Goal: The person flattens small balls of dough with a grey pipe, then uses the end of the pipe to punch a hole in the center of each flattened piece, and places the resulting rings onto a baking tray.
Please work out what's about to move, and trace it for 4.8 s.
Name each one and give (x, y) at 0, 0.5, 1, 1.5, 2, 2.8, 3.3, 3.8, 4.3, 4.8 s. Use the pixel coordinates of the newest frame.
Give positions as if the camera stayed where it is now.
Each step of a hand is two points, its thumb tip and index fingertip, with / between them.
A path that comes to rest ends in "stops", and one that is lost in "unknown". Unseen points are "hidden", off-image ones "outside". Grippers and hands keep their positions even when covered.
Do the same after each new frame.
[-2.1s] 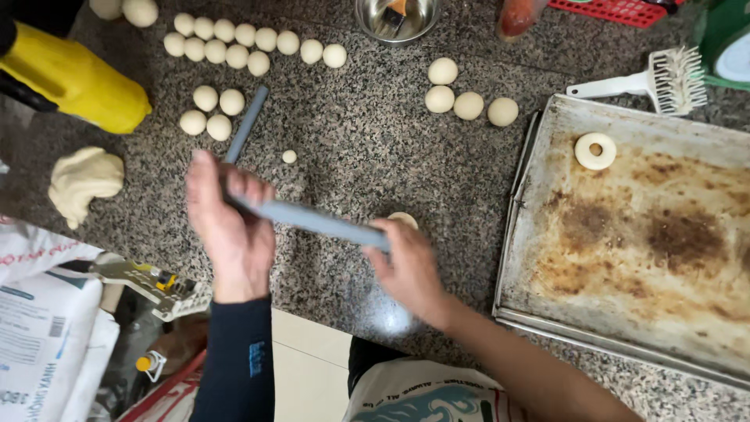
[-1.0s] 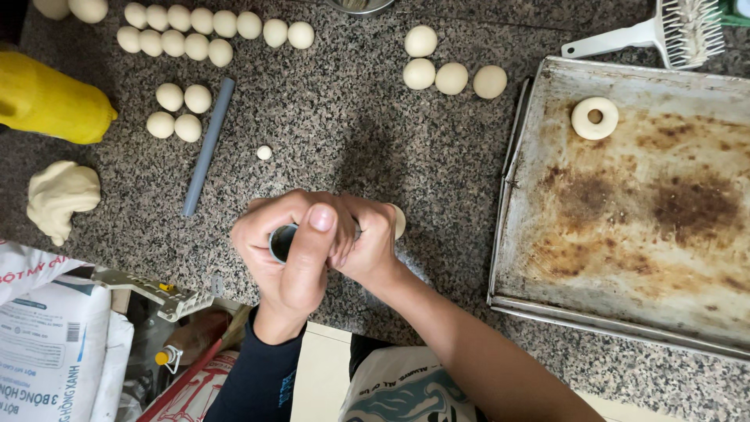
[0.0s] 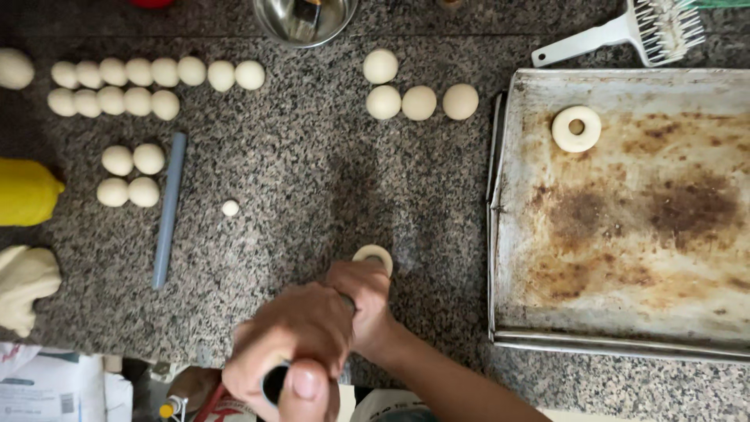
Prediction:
grey pipe: (330, 314) (330, 338) (438, 241) (389, 232) (394, 246) (383, 239) stops
flattened dough ring: (373, 263) (373, 263) (373, 263) (373, 263) (373, 263) (372, 264) (396, 278) (506, 271) (530, 276) (543, 289)
tiny dough cutout: hidden hidden hidden hidden (238, 225) (215, 227) stops
left hand: (300, 363)/(332, 365) (321, 351)/(343, 349) (314, 301)/(308, 282) (361, 275)/(365, 269) (234, 218)/(233, 214) (360, 271)/(356, 261) (389, 288)/(389, 271) (502, 275)/(492, 250) (529, 281)/(519, 269) (535, 338)/(538, 303)
right hand: (309, 288)/(333, 296) (318, 306)/(329, 297) (386, 240)/(385, 258) (404, 244)/(395, 210) (402, 255)/(403, 229) (375, 274)/(380, 261) (400, 283)/(401, 253) (524, 279)/(523, 258) (546, 280)/(545, 258) (572, 332)/(566, 306)

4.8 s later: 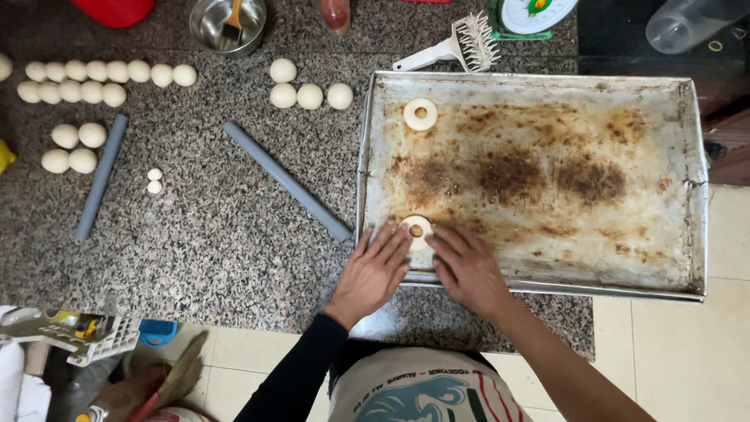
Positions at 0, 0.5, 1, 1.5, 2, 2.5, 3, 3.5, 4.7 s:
grey pipe: (288, 182) (288, 182) (287, 164) (293, 160) (297, 168) (315, 199) (323, 206) (321, 203) (316, 166)
dough ball shaped into a ring: (184, 75) (184, 75) (184, 75) (199, 76) (182, 119) (184, 192) (196, 212) (176, 196) hidden
left hand: (406, 265)/(407, 235) (290, 221)/(284, 198) (169, 118)/(160, 94) (212, 88)/(216, 63) (175, 109)/(191, 100) (188, 153)/(193, 176) (175, 189)/(199, 193) (157, 177)/(186, 184) (281, 178)/(264, 155)
right hand: (437, 262)/(432, 242) (347, 191)/(348, 170) (264, 162)/(267, 121) (282, 159)/(280, 124) (282, 167)/(285, 131) (300, 193)/(306, 158) (301, 200)/(303, 160) (295, 200)/(300, 155) (304, 166)/(319, 163)

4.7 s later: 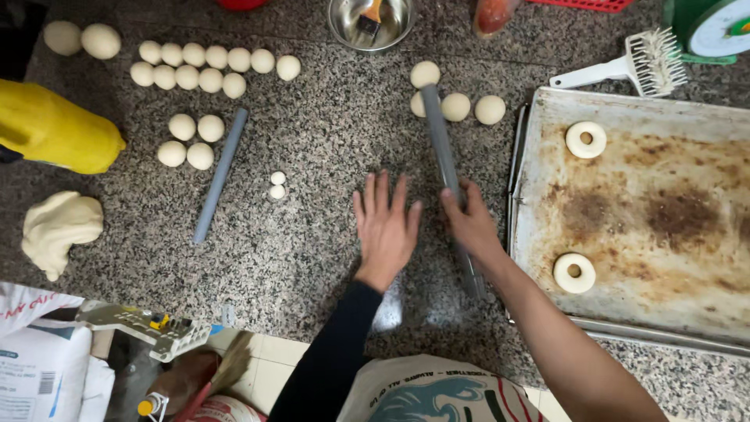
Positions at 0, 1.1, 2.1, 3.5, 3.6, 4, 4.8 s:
grey pipe: (452, 191) (394, 253) (420, 195) (395, 234) (394, 251) (418, 199) (399, 253)
left hand: (418, 203)/(400, 175) (384, 261)/(375, 237) (402, 246)/(392, 216) (386, 213)/(375, 188) (390, 255)/(383, 226) (395, 237)/(387, 210) (387, 260)/(379, 232)
right hand: (444, 192)/(452, 185) (415, 262)/(417, 238) (439, 220)/(446, 200) (408, 217)/(421, 183) (415, 252)/(419, 220) (439, 220)/(439, 197) (421, 257)/(422, 233)

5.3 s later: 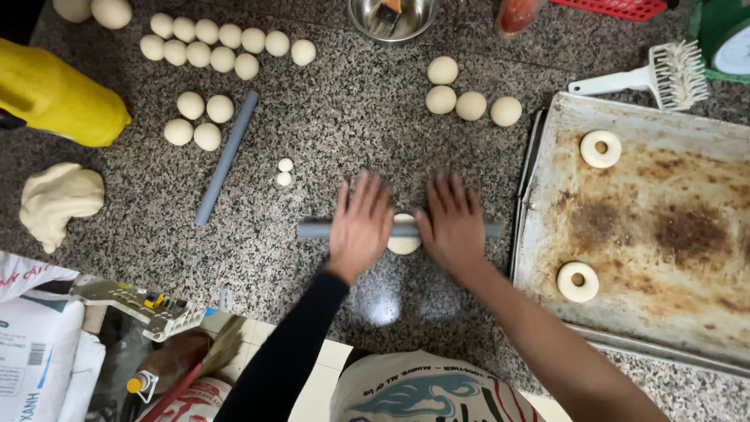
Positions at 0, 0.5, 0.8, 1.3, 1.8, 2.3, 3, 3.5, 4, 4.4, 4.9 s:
grey pipe: (400, 230) (421, 199) (424, 193) (410, 211) (401, 226) (402, 245) (402, 223) (402, 257) (337, 220) (371, 223) (379, 220)
left hand: (391, 212)/(383, 183) (392, 233)/(392, 203) (406, 235)/(401, 213) (368, 231)/(368, 215) (392, 192)/(376, 157) (395, 249)/(386, 216) (390, 196)/(379, 161) (354, 249)/(343, 225) (215, 156)/(271, 202) (399, 188)/(388, 222) (409, 182)/(393, 221)
right hand: (418, 210)/(433, 181) (443, 220)/(450, 204) (445, 215)/(454, 195) (427, 226)/(435, 206) (426, 194)/(438, 163) (426, 236)/(431, 210) (425, 191)/(436, 162) (428, 264)/(434, 244) (328, 239)/(344, 217) (341, 215)/(358, 225) (352, 211)/(374, 226)

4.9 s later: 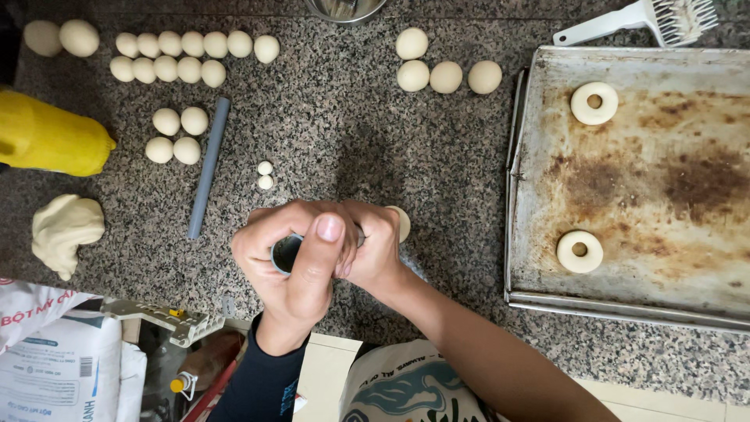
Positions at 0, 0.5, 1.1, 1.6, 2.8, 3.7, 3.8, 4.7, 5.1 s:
grey pipe: (335, 240) (351, 242) (372, 226) (374, 189) (420, 190) stops
dough ball shaped into a ring: (395, 224) (395, 224) (395, 224) (395, 224) (395, 224) (393, 221) (398, 221) (464, 233) (577, 222)
left hand: (331, 217)/(328, 256) (350, 218)/(343, 255) (366, 218)/(377, 246) (373, 168)/(388, 214) (391, 234)/(394, 229) (377, 219)/(372, 206) (388, 220)/(384, 208) (455, 235)/(457, 221) (571, 219)/(563, 202)
right hand: (313, 229)/(342, 237) (322, 225)/(340, 231) (339, 233)/(370, 237) (346, 211)/(368, 229) (423, 196)/(431, 170) (400, 217)/(402, 202) (401, 217)/(404, 203) (478, 235)/(479, 211) (601, 226)/(597, 210)

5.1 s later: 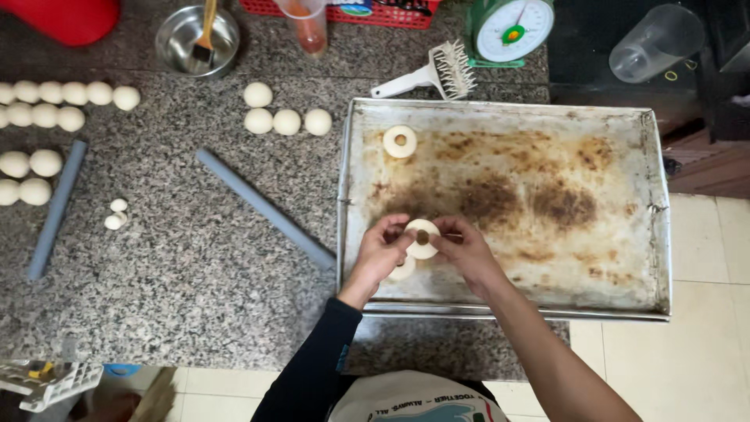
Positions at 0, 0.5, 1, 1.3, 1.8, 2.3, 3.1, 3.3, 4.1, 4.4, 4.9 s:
grey pipe: (267, 210) (267, 210) (267, 210) (267, 210) (256, 194) (274, 194) (289, 215) (299, 229) (301, 230) (299, 230) (301, 206)
dough ball shaped into a ring: (422, 238) (446, 217) (437, 207) (443, 211) stops
small dough ball: (125, 97) (125, 97) (125, 97) (125, 97) (125, 97) (154, 93) (149, 237) (164, 248) (168, 233) (190, 250) (230, 258)
left hand: (412, 234)/(409, 222) (432, 212)/(428, 205) (427, 251)/(428, 220) (343, 235)/(339, 203) (151, 139)/(146, 118) (171, 107)/(174, 93) (150, 199)/(158, 219) (157, 224)/(174, 229) (164, 208)/(189, 215) (192, 217)/(203, 233) (255, 259)/(239, 233)
right hand: (433, 237)/(433, 226) (458, 215)/(461, 202) (457, 235)/(456, 210) (388, 203)/(389, 180) (209, 156)/(215, 136) (233, 166)/(240, 145) (279, 226)/(285, 198) (281, 231)/(284, 200) (284, 239)/(286, 199) (283, 241)/(286, 203) (281, 202)/(297, 189)

